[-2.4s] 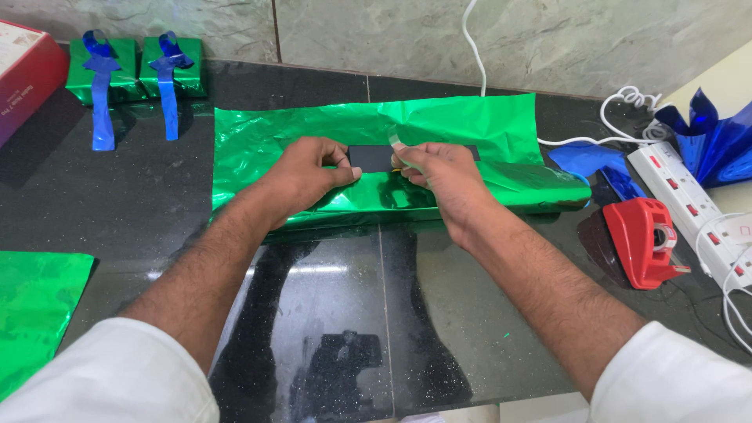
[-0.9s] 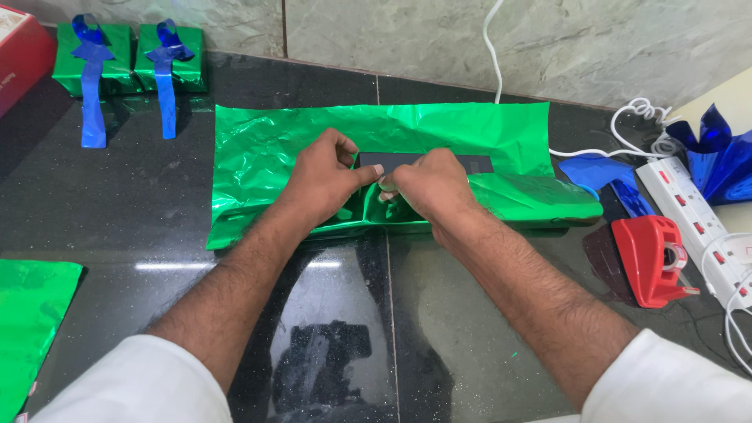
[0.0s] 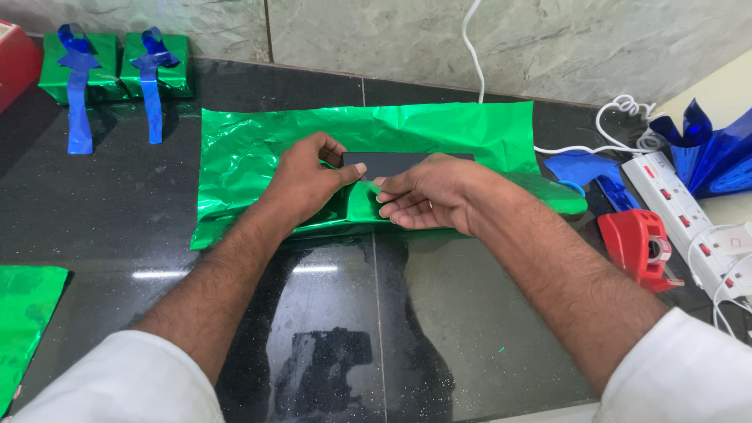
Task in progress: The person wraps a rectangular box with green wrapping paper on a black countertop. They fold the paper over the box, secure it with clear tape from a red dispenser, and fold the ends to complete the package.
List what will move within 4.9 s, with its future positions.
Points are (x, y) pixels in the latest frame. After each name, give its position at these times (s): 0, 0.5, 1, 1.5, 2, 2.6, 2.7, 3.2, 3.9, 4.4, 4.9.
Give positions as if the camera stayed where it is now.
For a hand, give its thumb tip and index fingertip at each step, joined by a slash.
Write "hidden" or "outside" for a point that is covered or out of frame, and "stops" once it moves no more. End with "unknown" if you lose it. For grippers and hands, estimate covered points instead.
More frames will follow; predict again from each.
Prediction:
green foil wrapping paper: (370, 194) (369, 195) (371, 194) (371, 194) (376, 191) (384, 188) (386, 189) (394, 187) (390, 184) (397, 183) (399, 219)
black rectangular box: (405, 163) (409, 164) (409, 164) (409, 164) (409, 164) (413, 161) (414, 162) (419, 161) (410, 158) (403, 160) (401, 179)
strip of clear tape: (372, 184) (364, 179) (365, 178) (365, 180) (371, 183) (368, 168) (368, 168) (368, 168) (368, 168) hidden hidden
left hand: (362, 172)/(339, 158) (347, 187)/(325, 198) (346, 184)/(326, 197) (347, 183)/(329, 198) (374, 177)/(333, 131) (378, 191)/(343, 154) (377, 191)/(342, 155) (379, 187)/(379, 131) (377, 228)/(375, 183) (384, 236)/(352, 149) (359, 231)/(316, 194)
right hand: (378, 184)/(383, 199) (376, 189)/(381, 201) (374, 194)/(382, 210) (378, 208)/(393, 222) (379, 204)/(414, 225) (387, 227)/(400, 177) (409, 220)/(421, 177) (433, 206)/(450, 162) (410, 223)/(416, 155) (408, 230)/(414, 164) (382, 221)/(418, 168)

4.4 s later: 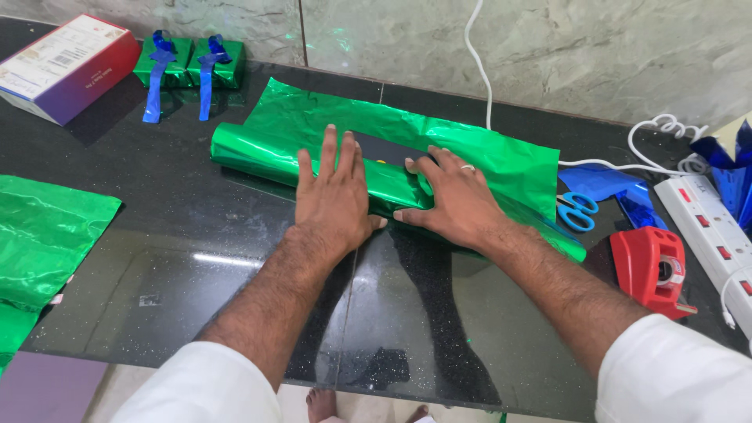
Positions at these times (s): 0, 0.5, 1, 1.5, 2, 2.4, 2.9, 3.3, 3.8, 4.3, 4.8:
green foil wrapping paper: (394, 176) (390, 208) (394, 219) (394, 214) (388, 211) (391, 204) (386, 188) (385, 185) (386, 187) (390, 185) (390, 191)
black rectangular box: (394, 153) (386, 168) (387, 179) (389, 176) hidden hidden hidden hidden hidden hidden hidden
left hand: (379, 224)/(355, 143) (352, 215)/(319, 179) (379, 222)/(349, 175) (382, 222)/(353, 175) (390, 227)/(352, 158) (397, 226)/(383, 176) (402, 218)/(380, 169) (402, 213)/(381, 166) (403, 213)/(381, 167) (423, 223)/(395, 178) (379, 221)/(398, 194)
right hand: (399, 220)/(413, 162) (371, 207)/(414, 164) (451, 202)/(473, 171) (439, 169)/(456, 162) (421, 224)/(417, 213) (433, 234)/(418, 217) (483, 251)/(494, 226) (524, 259)/(557, 232) (550, 283)/(560, 256) (453, 228)/(463, 193) (431, 239)/(436, 192)

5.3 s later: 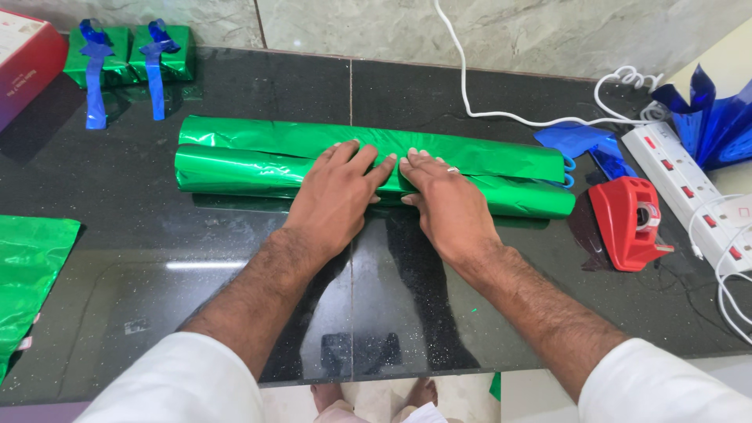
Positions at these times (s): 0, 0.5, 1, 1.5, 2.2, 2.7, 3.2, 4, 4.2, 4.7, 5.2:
strip of clear tape: hidden hidden hidden hidden hidden hidden hidden (645, 254) (642, 254) (631, 275) (580, 181)
right hand: (410, 198)/(401, 161) (414, 193)/(414, 176) (655, 204)/(660, 209) (651, 225)/(647, 223) (648, 222)/(651, 223) (649, 222)/(657, 218) (678, 234)/(678, 230) (662, 260)/(678, 251) (657, 264)/(678, 256) (645, 281)/(673, 274) (597, 185)/(615, 171)

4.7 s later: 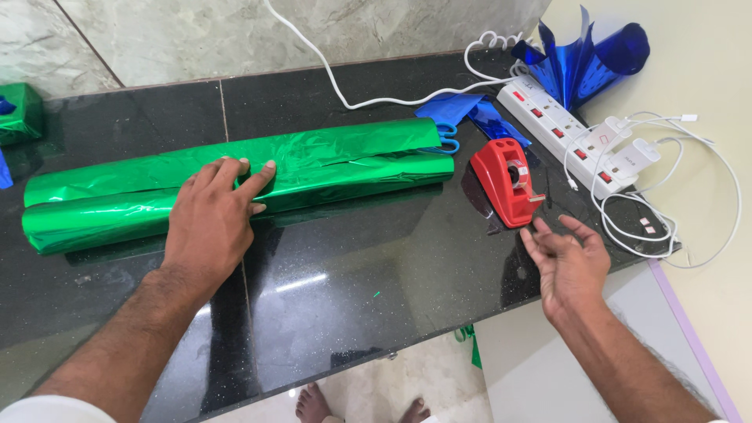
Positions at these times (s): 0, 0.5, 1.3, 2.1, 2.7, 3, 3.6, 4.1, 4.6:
strip of clear tape: (530, 227) (441, 153) (271, 169) (276, 188) (285, 191) (279, 190) hidden hidden hidden
left hand: (259, 206)/(270, 168) (260, 207)/(265, 174) (266, 213)/(257, 180) (265, 221)/(266, 180) (264, 221)/(263, 178) (265, 222)/(264, 178) (265, 221)/(264, 178) (260, 219)/(259, 169) (258, 214)/(262, 179)
right hand: (543, 229)/(566, 215) (456, 154)/(475, 136) (278, 176)/(301, 143) (290, 184)/(304, 170) (304, 191)/(308, 183) (298, 180)/(309, 175) (313, 223)/(283, 197) (307, 212)/(280, 185) (286, 208)/(286, 180)

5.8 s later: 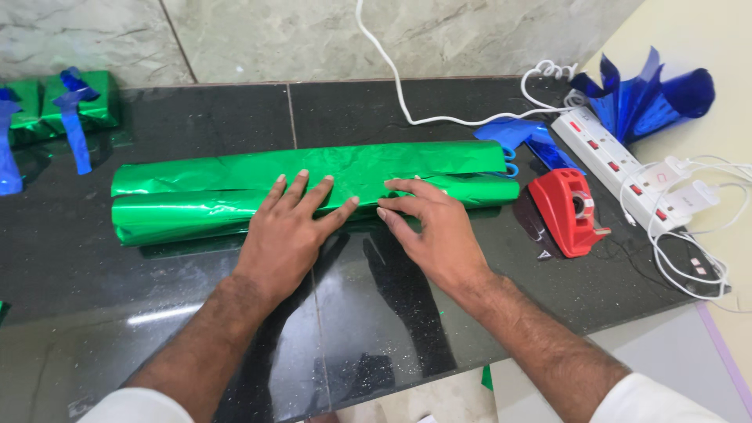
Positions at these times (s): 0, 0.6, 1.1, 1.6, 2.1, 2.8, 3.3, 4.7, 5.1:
green foil wrapping paper: (320, 189) (322, 168) stops
strip of clear tape: hidden hidden hidden hidden hidden (563, 221) (561, 232) (556, 268) (572, 243)
left hand: (320, 229)/(354, 200) (476, 267)/(477, 250) (546, 279)/(533, 237) (554, 262)/(538, 234) (553, 257)/(532, 226) (551, 252)/(534, 190) (555, 250)/(544, 184) (553, 248)/(546, 182) (513, 197)/(501, 152)
right hand: (385, 218)/(383, 205) (559, 196)/(562, 196) (574, 220)/(575, 227) (561, 221)/(567, 214) (559, 216)/(565, 215) (571, 226)/(577, 237) (566, 243)/(567, 248) (554, 268)/(558, 269) (578, 254)/(571, 256)

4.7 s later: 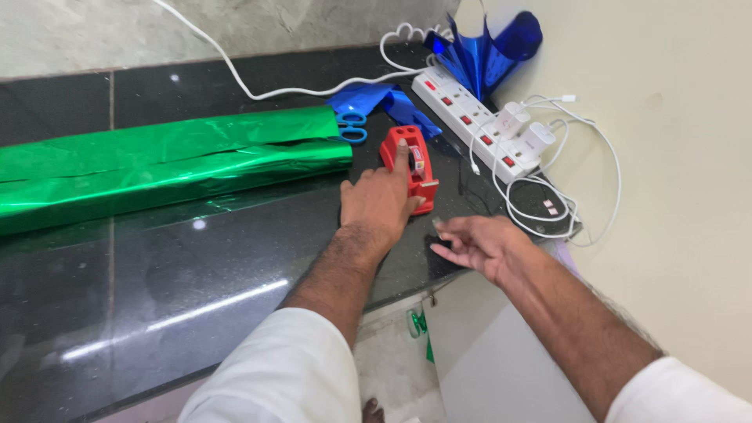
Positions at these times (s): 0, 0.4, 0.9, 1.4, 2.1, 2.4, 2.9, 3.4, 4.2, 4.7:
green foil wrapping paper: (159, 167) (159, 167) (135, 179) (128, 205) (109, 214) (110, 219) (112, 210) (109, 212) (106, 181) (90, 185)
strip of clear tape: (437, 223) (430, 197) (359, 139) (238, 119) (279, 142) (232, 158) (232, 157) (231, 170) (234, 127) (214, 107)
left hand: (420, 206)/(400, 141) (364, 163)/(335, 118) (264, 160)/(226, 114) (217, 214)/(225, 166) (216, 200)/(232, 171) (216, 208)/(226, 181) (213, 198)/(196, 150) (216, 202)/(200, 139) (167, 215)/(210, 157) (269, 236)/(257, 184)
right hand: (434, 224)/(439, 224) (436, 206)/(433, 209) (369, 151)/(367, 156) (248, 142)/(247, 135) (283, 150)/(282, 153) (242, 169)/(246, 169) (238, 166)/(242, 167) (235, 173)/(238, 176) (242, 145)/(244, 134) (226, 131)/(221, 121)

